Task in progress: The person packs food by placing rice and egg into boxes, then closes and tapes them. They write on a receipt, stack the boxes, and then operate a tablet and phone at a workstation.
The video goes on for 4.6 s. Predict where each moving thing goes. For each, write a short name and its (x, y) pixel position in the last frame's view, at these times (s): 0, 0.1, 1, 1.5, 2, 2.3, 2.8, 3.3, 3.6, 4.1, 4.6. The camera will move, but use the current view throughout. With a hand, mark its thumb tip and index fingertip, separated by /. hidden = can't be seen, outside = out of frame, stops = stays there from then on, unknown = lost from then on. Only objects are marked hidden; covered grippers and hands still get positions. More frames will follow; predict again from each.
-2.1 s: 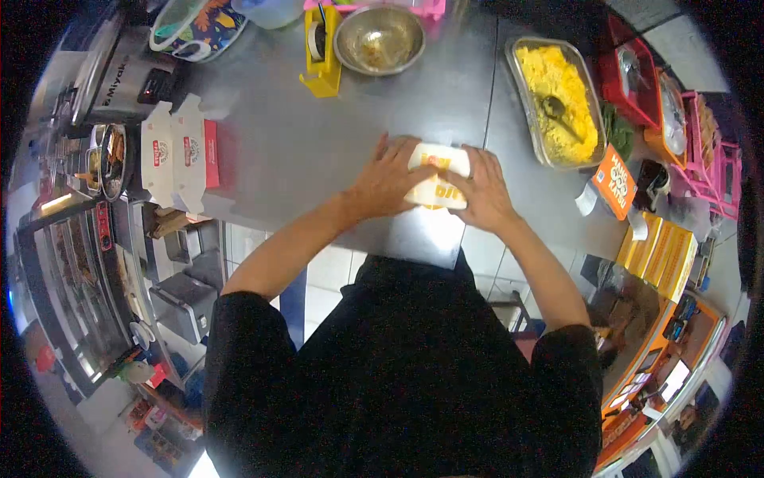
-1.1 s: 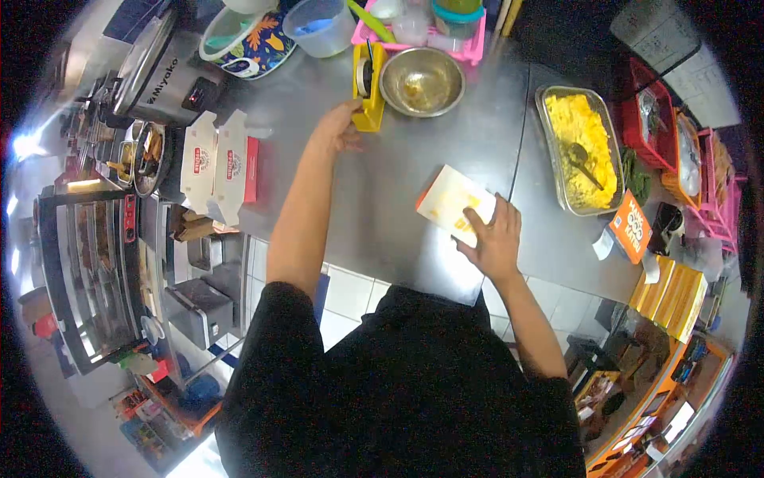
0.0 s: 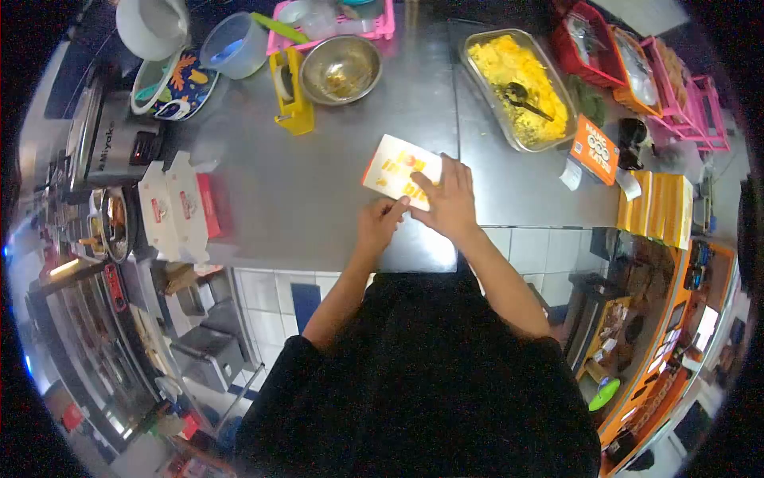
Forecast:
long printed order receipt: hidden hidden hidden (614, 190) (606, 186) (599, 196) (554, 206) (544, 190) stops
thin red pen: hidden hidden hidden hidden hidden (680, 135) (542, 220) (507, 227) (510, 232) (515, 228) (482, 223)
left hand: (405, 198)/(402, 212) (403, 202)/(396, 203) (565, 169)/(550, 147) (664, 150)/(664, 146) (660, 156)/(663, 156) (679, 137)/(682, 135) (539, 215)/(537, 207) (523, 213)/(518, 210) (524, 215)/(520, 213) (531, 213)/(525, 210) (497, 207)/(492, 208)
right hand: (414, 204)/(416, 169) (415, 209)/(417, 172) (636, 185)/(647, 187) (610, 212)/(610, 206) (602, 209)/(603, 205) (596, 220)/(599, 208) (545, 228)/(559, 202) (537, 215)/(548, 187) (541, 222)/(551, 188) (540, 222)/(550, 188) (526, 230)/(522, 217)

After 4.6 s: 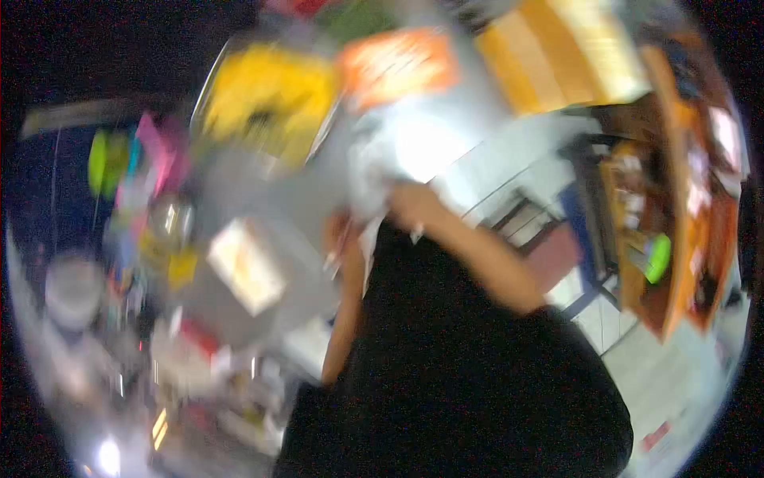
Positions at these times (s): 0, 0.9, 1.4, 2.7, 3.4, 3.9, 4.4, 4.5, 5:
long printed order receipt: (371, 163) (371, 160) (370, 159) (373, 157) (371, 147) (369, 150) (366, 153) stops
thin red pen: (339, 243) (330, 236) (328, 231) (359, 223) (376, 203) (376, 205) (376, 207) (376, 207) (363, 207)
left hand: (343, 217)/(343, 217) (351, 209)/(344, 209) (347, 208)/(344, 205) (376, 202)/(362, 195) (377, 178)/(355, 185) (358, 199)/(339, 198) (363, 194)/(346, 198) (373, 179)/(360, 185) (363, 184)/(356, 185)
right hand: (396, 209)/(385, 197) (391, 209)/(378, 163) (391, 209)/(376, 166) (391, 205)/(377, 162) (432, 200)/(400, 170) (465, 223)/(436, 198) (437, 223)/(410, 199) (445, 209)/(419, 183) (376, 184)/(372, 166)

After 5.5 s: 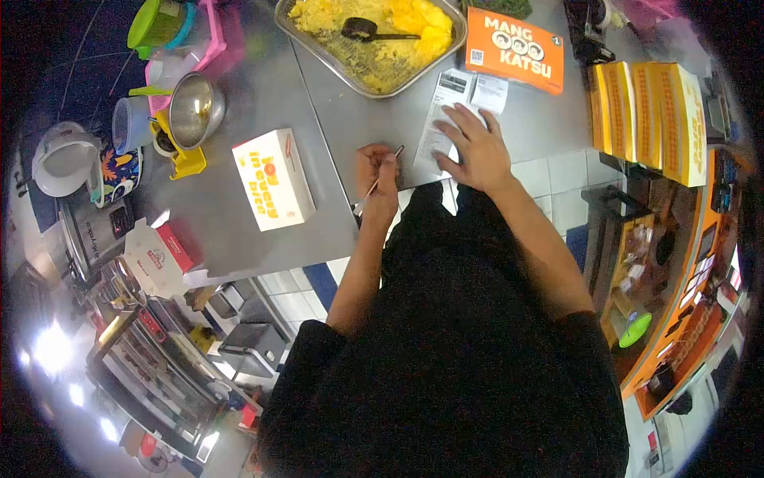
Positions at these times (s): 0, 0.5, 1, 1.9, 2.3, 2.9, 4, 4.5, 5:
long printed order receipt: (441, 122) (442, 124) (442, 121) (444, 118) (445, 116) (446, 114) (452, 119) (449, 130) (515, 151)
thin red pen: (377, 180) (403, 184) (410, 183) (409, 176) (414, 164) (414, 156) (430, 142) (426, 157) (537, 12)
left hand: (395, 152)/(394, 147) (418, 165)/(411, 163) (425, 162)/(418, 162) (429, 149)/(423, 149) (430, 143)/(424, 141) (435, 129)/(429, 129) (449, 137)/(446, 119) (441, 150)/(439, 134) (559, 11)/(551, 37)
right hand: (440, 152)/(440, 120) (442, 159)/(440, 121) (444, 160)/(441, 121) (447, 159)/(448, 107) (447, 160)/(455, 100) (446, 160)/(458, 97) (469, 153)/(483, 103) (454, 123)/(481, 120) (473, 144)/(478, 133)

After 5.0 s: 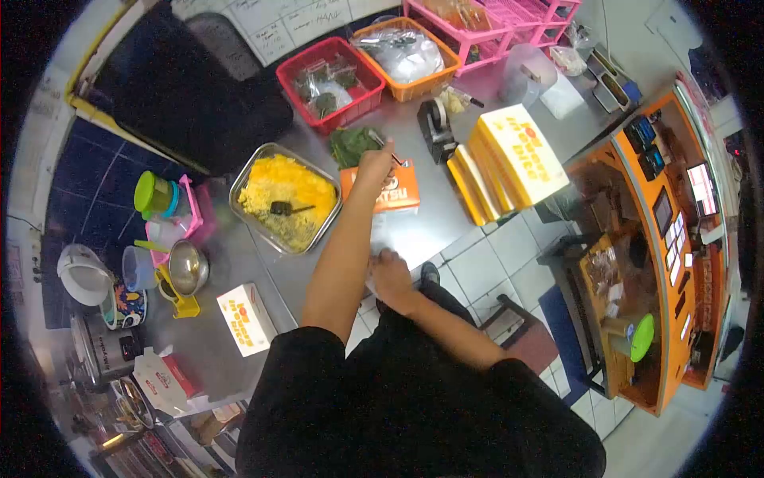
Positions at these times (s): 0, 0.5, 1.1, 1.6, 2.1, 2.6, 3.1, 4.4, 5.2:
long printed order receipt: (402, 262) (453, 258) (448, 234) (451, 226) (299, 312) (238, 326) stops
thin red pen: (386, 149) (401, 142) stops
left hand: (393, 142)/(396, 165) (445, 136)/(446, 141) (428, 118)/(430, 120) (424, 134)/(419, 140) (236, 302)/(242, 301) (221, 324)/(227, 323) (236, 294)/(232, 299) (174, 314)/(179, 310) (249, 349)/(262, 356)
right hand: (372, 268)/(375, 259) (458, 261)/(450, 253) (454, 237)/(455, 229) (455, 234)/(455, 232) (297, 304)/(299, 302) (237, 312)/(233, 299) (243, 312)/(238, 291) (249, 322)/(242, 306) (248, 332)/(238, 315)

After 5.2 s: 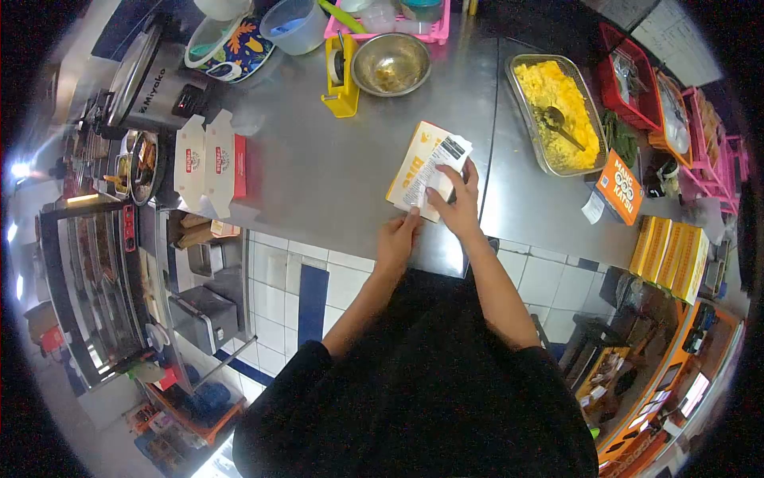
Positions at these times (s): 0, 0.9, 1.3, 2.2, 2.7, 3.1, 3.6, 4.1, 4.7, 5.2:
white takeaway box with yellow lettering: (427, 171) (428, 171) (441, 175) (626, 258) (642, 237) hidden hidden hidden hidden hidden
long printed order receipt: (434, 174) (435, 176) (447, 178) (631, 260) (647, 238) hidden hidden hidden hidden hidden
stack of takeaway boxes: (668, 257) (668, 257) (668, 257) (678, 259) (689, 251) (685, 242) (692, 261) stops
long printed order receipt: hidden hidden hidden hidden hidden (698, 345) (698, 345) (700, 345) (695, 375) (683, 380)
left hand: (414, 207)/(420, 225) (404, 210)/(393, 210) (429, 180)/(432, 179) (629, 261)/(625, 244) (645, 243)/(639, 230) (612, 208)/(606, 199) (607, 291)/(598, 286) (673, 310)/(668, 305) (696, 365)/(700, 358) (685, 380)/(683, 379)
right hand: (431, 188)/(440, 164) (423, 189)/(445, 162) (448, 194)/(473, 169) (671, 291)/(661, 273) (676, 276)/(665, 262) (688, 278)/(675, 263) (680, 379)/(680, 376) (703, 343)/(701, 340) (692, 381)/(694, 378) (687, 381)/(687, 377)

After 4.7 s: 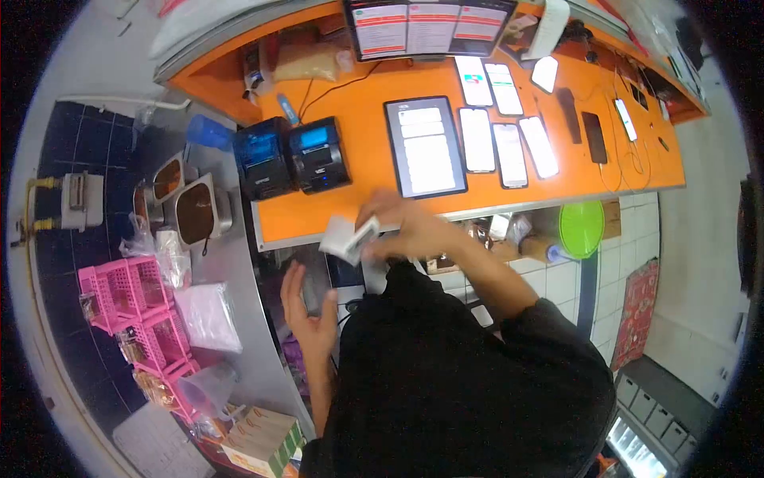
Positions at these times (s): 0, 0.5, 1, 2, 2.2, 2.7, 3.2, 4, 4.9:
long printed order receipt: (349, 239) (388, 255) (350, 255) (324, 298) (301, 295) (307, 310) (308, 312) (351, 309) (339, 306)
short white paper slip: hidden (311, 143) (311, 143) (311, 136) (312, 135) (305, 140) (311, 161) hidden hidden
left hand: (326, 282)/(304, 266) (382, 283)/(385, 279) (332, 298)/(348, 286) (321, 291)/(317, 280) (308, 302)/(294, 280) (315, 324)/(271, 288) (325, 333)/(275, 293) (350, 297)/(349, 295) (338, 295)/(339, 292)
right hand: (367, 251)/(360, 233) (388, 219)/(379, 218) (341, 209)/(335, 217) (319, 141)/(328, 118) (314, 145)/(318, 124) (297, 133)/(301, 129) (326, 165)/(319, 160) (448, 169)/(455, 161) (492, 144)/(486, 137)

